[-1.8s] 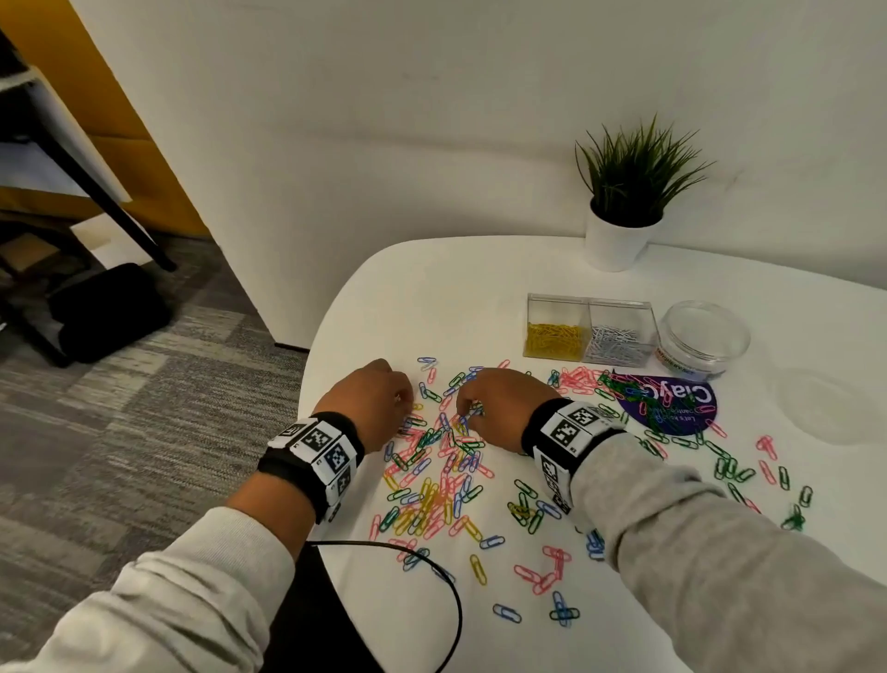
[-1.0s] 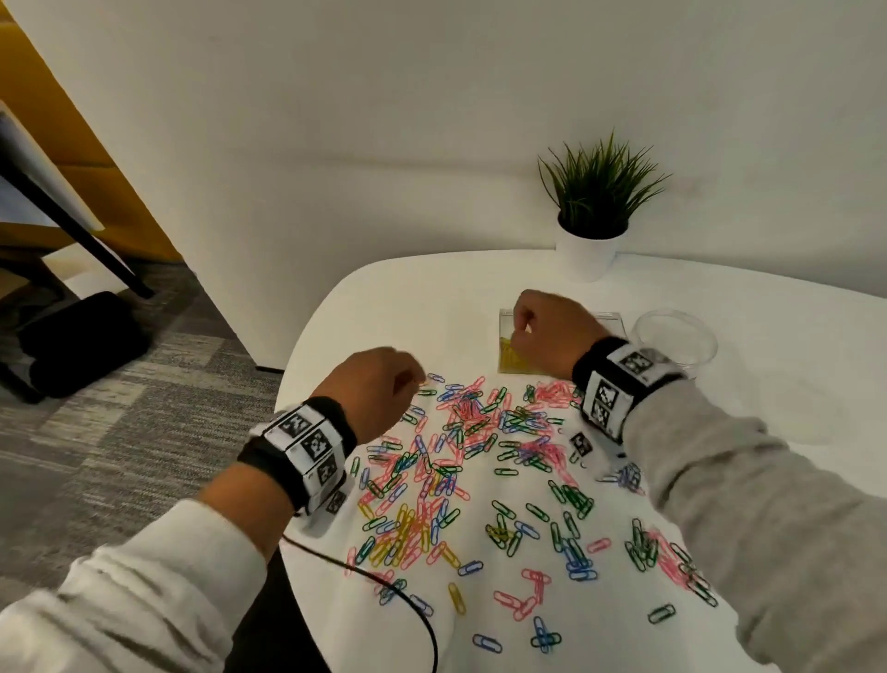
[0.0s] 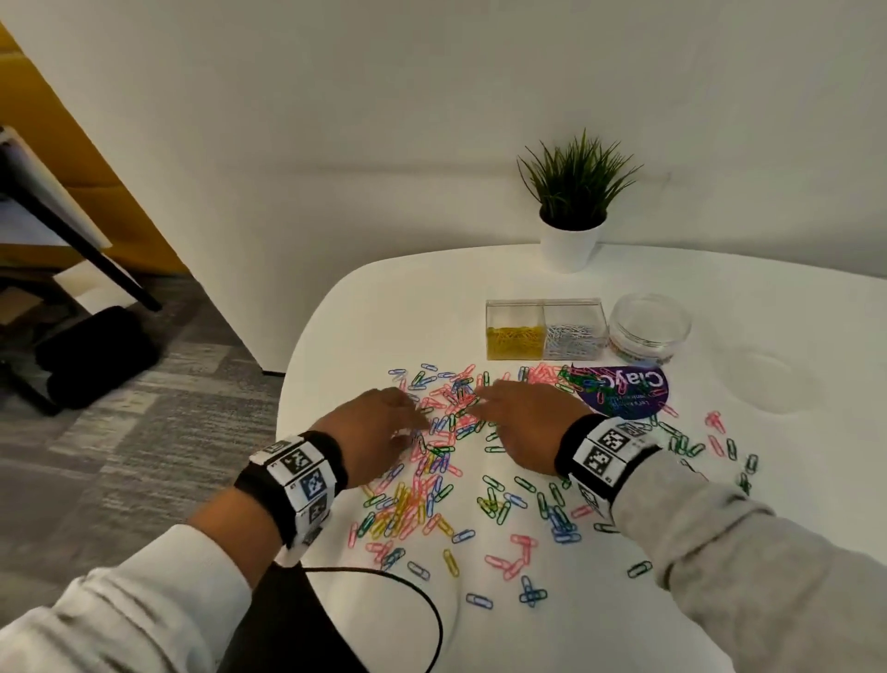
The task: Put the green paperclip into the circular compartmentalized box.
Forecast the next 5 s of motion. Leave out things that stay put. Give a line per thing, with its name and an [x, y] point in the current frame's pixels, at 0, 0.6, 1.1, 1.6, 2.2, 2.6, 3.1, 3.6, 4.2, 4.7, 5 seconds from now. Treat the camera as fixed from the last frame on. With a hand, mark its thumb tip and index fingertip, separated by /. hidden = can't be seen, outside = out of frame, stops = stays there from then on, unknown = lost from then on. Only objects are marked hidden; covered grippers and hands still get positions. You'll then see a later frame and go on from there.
left hand: [409, 435]/[433, 420] [350, 465]/[364, 460] [364, 490]/[371, 488] [365, 491]/[366, 491] [355, 459]/[373, 479] [393, 478]/[385, 486] [383, 481]/[378, 488] [387, 487]/[380, 486] [362, 455]/[366, 455] [361, 465]/[362, 469] [352, 462]/[375, 459]
right hand: [500, 425]/[465, 404] [476, 448]/[445, 435] [435, 460]/[439, 457] [461, 447]/[462, 447] [493, 494]/[492, 497] [509, 464]/[510, 465] [459, 479]/[446, 482] [436, 524]/[453, 518] [453, 455]/[442, 452] [403, 490]/[402, 486] [413, 454]/[416, 456]

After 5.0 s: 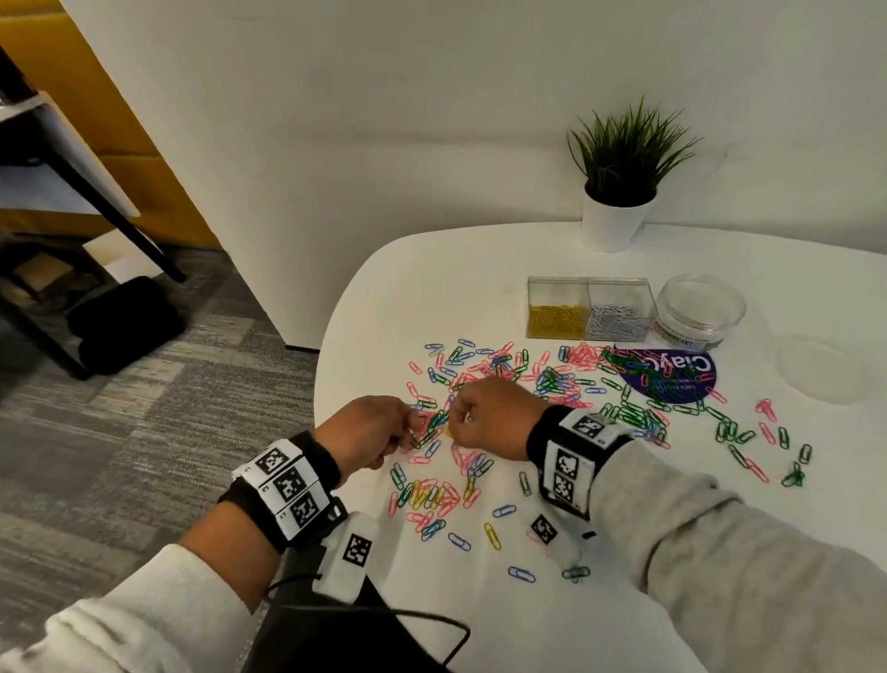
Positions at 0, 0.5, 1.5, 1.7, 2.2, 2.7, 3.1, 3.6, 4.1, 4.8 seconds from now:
left hand: [392, 431]/[416, 430] [475, 316]/[507, 317] [428, 470]/[426, 471] [406, 478]/[396, 475] [403, 470]/[396, 467] [406, 477]/[395, 483] [391, 471]/[383, 470] [408, 473]/[391, 481] [405, 478]/[395, 477] [431, 482]/[426, 488]
right hand: [455, 426]/[458, 429] [561, 288]/[544, 287] [522, 508]/[504, 499] [493, 516]/[474, 488] [521, 497]/[468, 461] [516, 495]/[499, 490] [521, 483]/[519, 465] [515, 491]/[514, 493] [505, 502]/[516, 514] [610, 425]/[605, 436]

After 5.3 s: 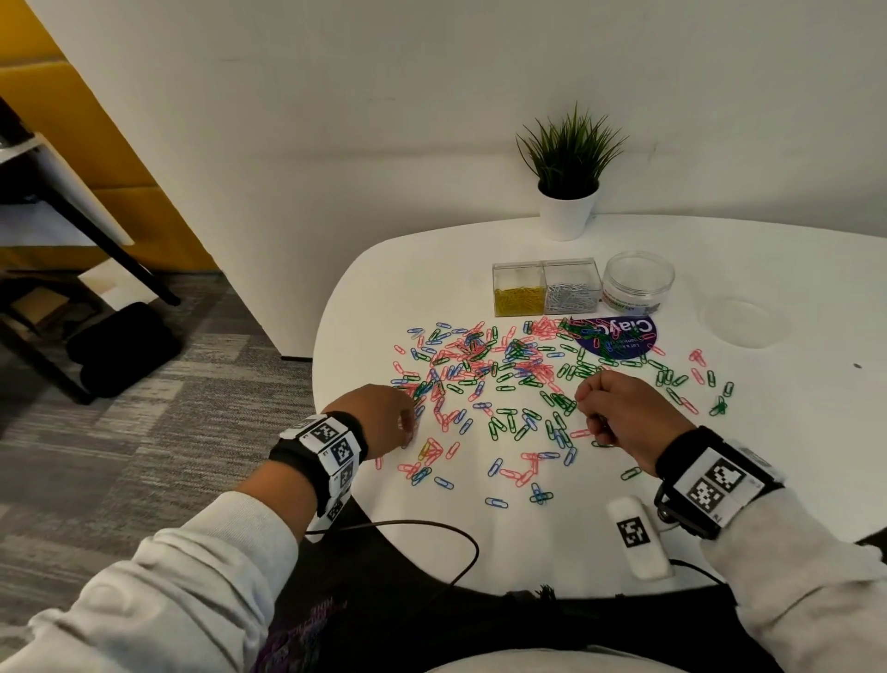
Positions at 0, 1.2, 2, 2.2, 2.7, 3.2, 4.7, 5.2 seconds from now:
small bunch of green paperclips: [718, 407] [718, 407] [718, 407] [718, 407] [718, 407] hidden hidden [802, 385]
left hand: [408, 431]/[410, 431] [416, 421]/[405, 426] [506, 251]/[520, 257] [518, 280]/[539, 274] [482, 302]/[499, 310] [374, 417]/[377, 420] [364, 415]/[352, 427] [364, 427]/[356, 432]
right hand: [584, 404]/[580, 405] [635, 367]/[626, 371] [602, 267]/[579, 270] [689, 342]/[670, 347] [720, 401]/[705, 399] [734, 409]/[745, 413] [693, 452]/[711, 458] [800, 386]/[793, 383]

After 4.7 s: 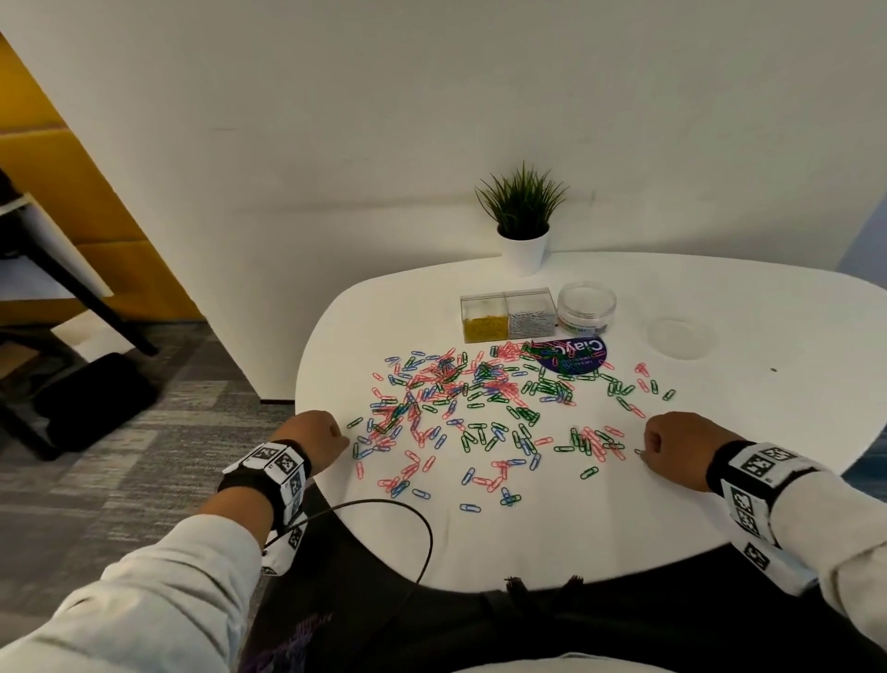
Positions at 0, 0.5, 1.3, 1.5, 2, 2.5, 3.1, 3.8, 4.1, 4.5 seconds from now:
round clear plastic box: [586, 308] [586, 308] [586, 308] [586, 308] [608, 316] [688, 429] [720, 424] stops
left hand: [345, 436]/[334, 448] [345, 448]/[337, 454] [352, 417]/[355, 417] [348, 413]/[351, 420] [364, 400]/[360, 407] [538, 404]/[517, 423] [631, 398]/[626, 409] [671, 419]/[685, 414] [502, 424]/[509, 430] [487, 495]/[487, 485]
right hand: [641, 450]/[656, 454] [710, 379]/[706, 378] [635, 352]/[637, 357] [612, 319]/[606, 312] [622, 331]/[625, 335] [716, 446]/[718, 452] [688, 422]/[642, 403] [722, 429]/[697, 395] [701, 414]/[679, 392] [594, 469]/[587, 471]

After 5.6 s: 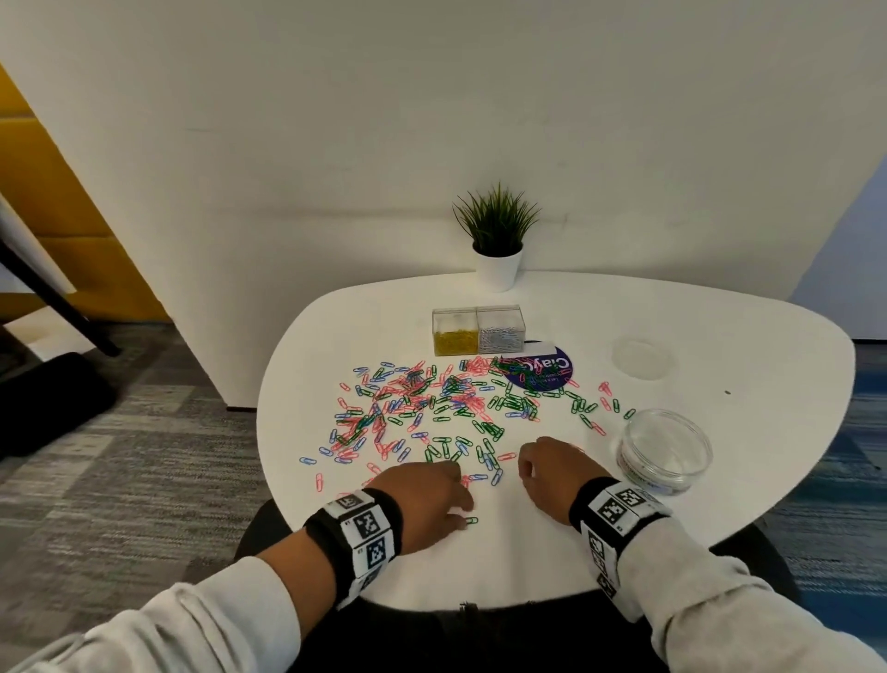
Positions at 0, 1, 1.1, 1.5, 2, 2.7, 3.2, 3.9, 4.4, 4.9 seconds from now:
left hand: [466, 519]/[470, 505] [307, 397]/[314, 405] [325, 428]/[322, 436] [360, 471]/[359, 470] [363, 494]/[358, 484] [357, 480]/[348, 471] [341, 461]/[333, 462] [349, 454]/[342, 460] [400, 407]/[399, 402] [440, 446]/[448, 437]
right hand: [524, 471]/[523, 471] [563, 412]/[565, 411] [553, 424]/[551, 427] [539, 447]/[541, 441] [542, 430]/[553, 432] [564, 466]/[562, 450] [560, 454]/[561, 458] [536, 417]/[548, 426] [528, 432]/[544, 430] [665, 363]/[644, 368]

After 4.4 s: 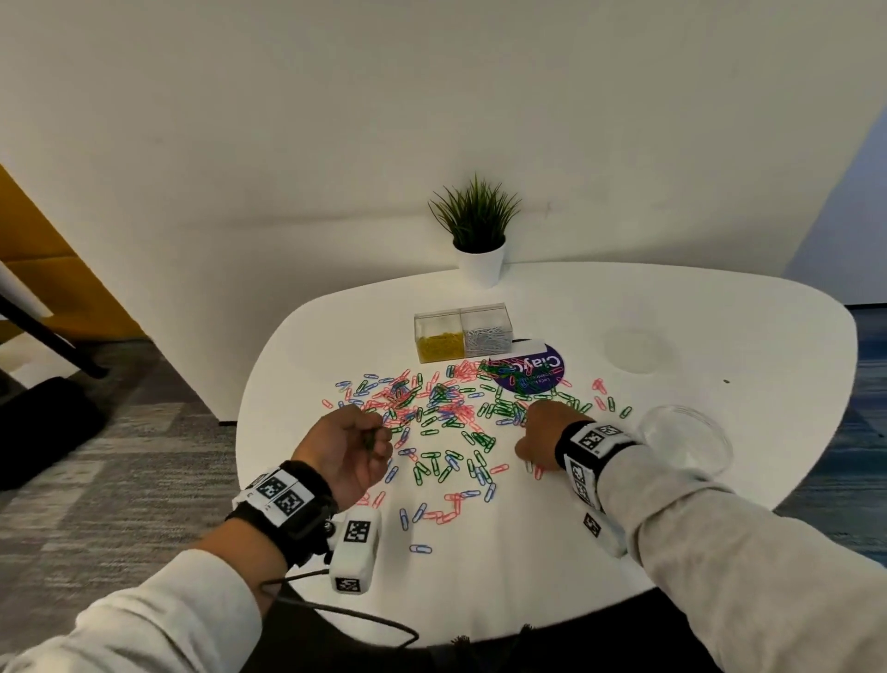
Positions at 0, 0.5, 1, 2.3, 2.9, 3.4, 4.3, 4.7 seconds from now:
round clear plastic box: [685, 441] [685, 441] [685, 441] [692, 449] [680, 442] [711, 415] stops
left hand: [381, 429]/[379, 424] [428, 464]/[437, 452] [429, 453]/[423, 467] [611, 395]/[640, 385] [646, 409]/[675, 401] [548, 455]/[550, 455] [546, 452]/[558, 450] [521, 425]/[525, 428]
right hand: [520, 440]/[536, 438] [660, 361]/[638, 368] [647, 411]/[644, 417] [696, 418]/[665, 395] [708, 446]/[687, 408] [628, 463]/[597, 453] [592, 470]/[586, 458] [605, 472]/[618, 480]

